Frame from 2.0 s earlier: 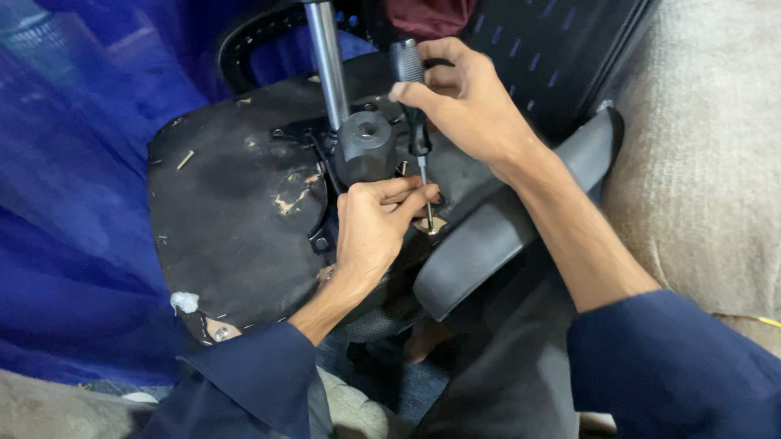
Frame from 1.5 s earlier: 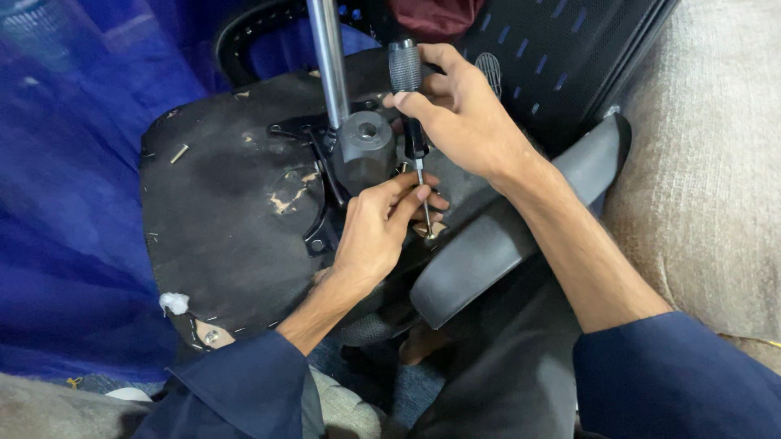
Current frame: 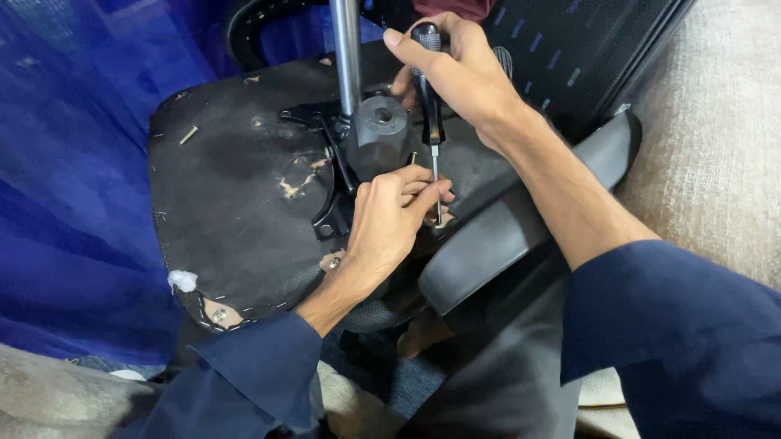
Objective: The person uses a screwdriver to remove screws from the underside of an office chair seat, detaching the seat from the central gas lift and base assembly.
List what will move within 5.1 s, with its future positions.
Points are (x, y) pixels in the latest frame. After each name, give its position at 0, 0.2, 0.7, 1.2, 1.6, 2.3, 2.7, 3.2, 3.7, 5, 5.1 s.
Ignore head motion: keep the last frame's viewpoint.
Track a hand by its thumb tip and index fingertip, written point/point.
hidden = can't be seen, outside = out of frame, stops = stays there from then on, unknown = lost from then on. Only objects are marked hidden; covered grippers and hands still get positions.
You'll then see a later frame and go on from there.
left hand: (444, 184)/(444, 188) (442, 182)/(443, 187) (434, 177)/(443, 179) (438, 189)/(444, 172) (443, 191)/(443, 178) (435, 180)/(441, 176) (440, 185)/(441, 176) (443, 193)/(442, 181) (437, 205)/(440, 165) (440, 193)/(440, 192) (444, 195)/(440, 194)
right hand: (391, 35)/(404, 47) (388, 47)/(399, 60) (392, 49)/(394, 36) (422, 27)/(417, 13) (418, 33)/(411, 18) (432, 22)/(416, 23) (421, 28)/(415, 25) (444, 15)/(421, 27) (433, 25)/(413, 27) (427, 17)/(407, 24) (440, 16)/(414, 28)

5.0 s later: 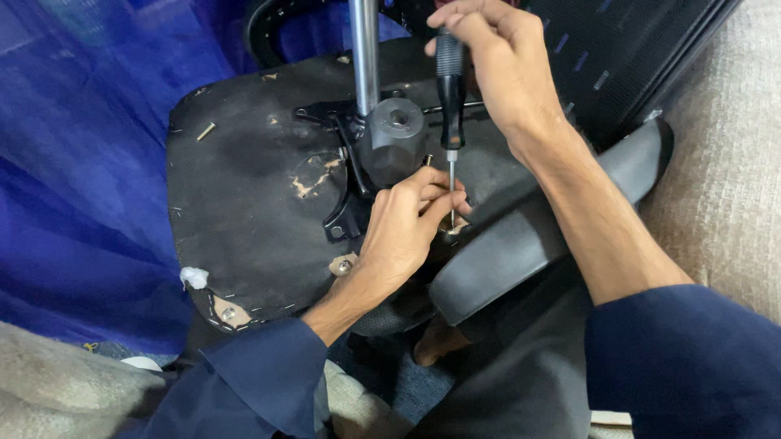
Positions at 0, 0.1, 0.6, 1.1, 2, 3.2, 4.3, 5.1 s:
right hand: (452, 14)/(431, 20) (465, 13)/(438, 25) (467, 18)/(443, 36) (465, 12)/(442, 28) (463, 15)/(450, 33) outside/(439, 20) (472, 12)/(447, 36) (442, 21)/(441, 17)

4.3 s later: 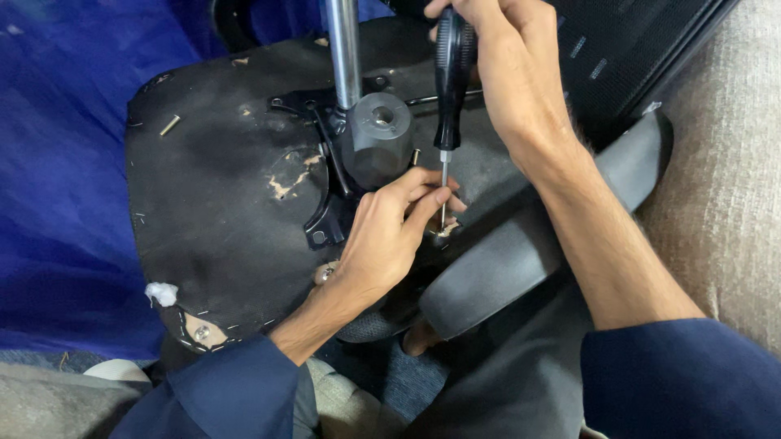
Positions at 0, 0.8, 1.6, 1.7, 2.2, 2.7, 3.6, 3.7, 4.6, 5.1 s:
right hand: outside/(440, 23) (436, 5)/(434, 1) (430, 17)/(425, 6) (442, 11)/(435, 8) (436, 9)/(439, 6) outside/(421, 9) (439, 14)/(426, 2) (456, 7)/(431, 11) (447, 5)/outside (433, 7)/outside

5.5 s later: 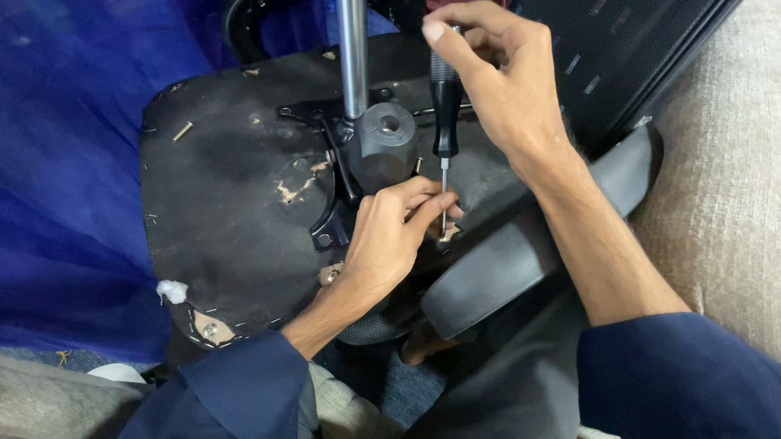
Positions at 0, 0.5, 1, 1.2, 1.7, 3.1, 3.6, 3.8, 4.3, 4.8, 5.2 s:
left hand: (447, 198)/(450, 199) (448, 199)/(449, 197) (449, 199)/(457, 190) (451, 202)/(450, 197) (449, 197)/(452, 195) (445, 232)/(454, 195) (438, 230)/(452, 195) (441, 230)/(452, 193) (452, 226)/(452, 195) (452, 206)/(450, 198) (450, 199)/(459, 193)
right hand: (438, 31)/(433, 18) (442, 36)/(433, 25) (462, 17)/(437, 18) (432, 44)/(432, 37) (426, 48)/(429, 28) (454, 49)/(471, 15) (444, 55)/(469, 21) (439, 57)/(470, 18) (449, 37)/(453, 27) (448, 18)/(443, 17) (442, 20)/(433, 24)

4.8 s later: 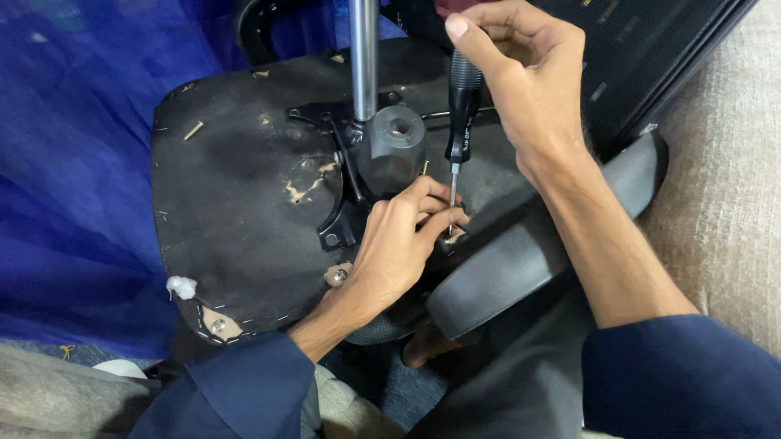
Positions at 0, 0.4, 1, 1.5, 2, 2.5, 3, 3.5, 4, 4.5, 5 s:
left hand: (456, 207)/(455, 199) (455, 201)/(463, 195) (457, 194)/(459, 198) (452, 194)/(458, 176) (454, 194)/(461, 190) (458, 196)/(459, 195) (455, 196)/(456, 194) (452, 194)/(459, 184) (457, 197)/(455, 190) (454, 195)/(455, 191) (455, 197)/(454, 196)
right hand: (457, 20)/(451, 19) (450, 22)/(441, 26) (462, 27)/(439, 16) (467, 22)/(444, 18) (451, 1)/(439, 42) (445, 18)/(428, 40) outside/(437, 40) (465, 9)/(442, 25) (450, 26)/(435, 25) (442, 39)/(437, 29) (445, 19)/(431, 25)

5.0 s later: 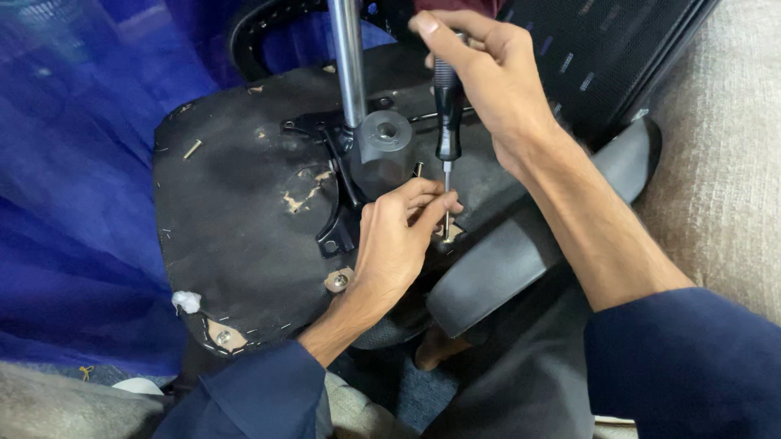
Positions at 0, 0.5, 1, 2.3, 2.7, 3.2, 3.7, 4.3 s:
right hand: (427, 24)/(415, 30) (440, 19)/(414, 35) (430, 38)/(421, 46) (447, 28)/(423, 29) (432, 39)/(430, 19) (435, 37)/(425, 30) (439, 33)/(432, 30) (446, 23)/(424, 28)

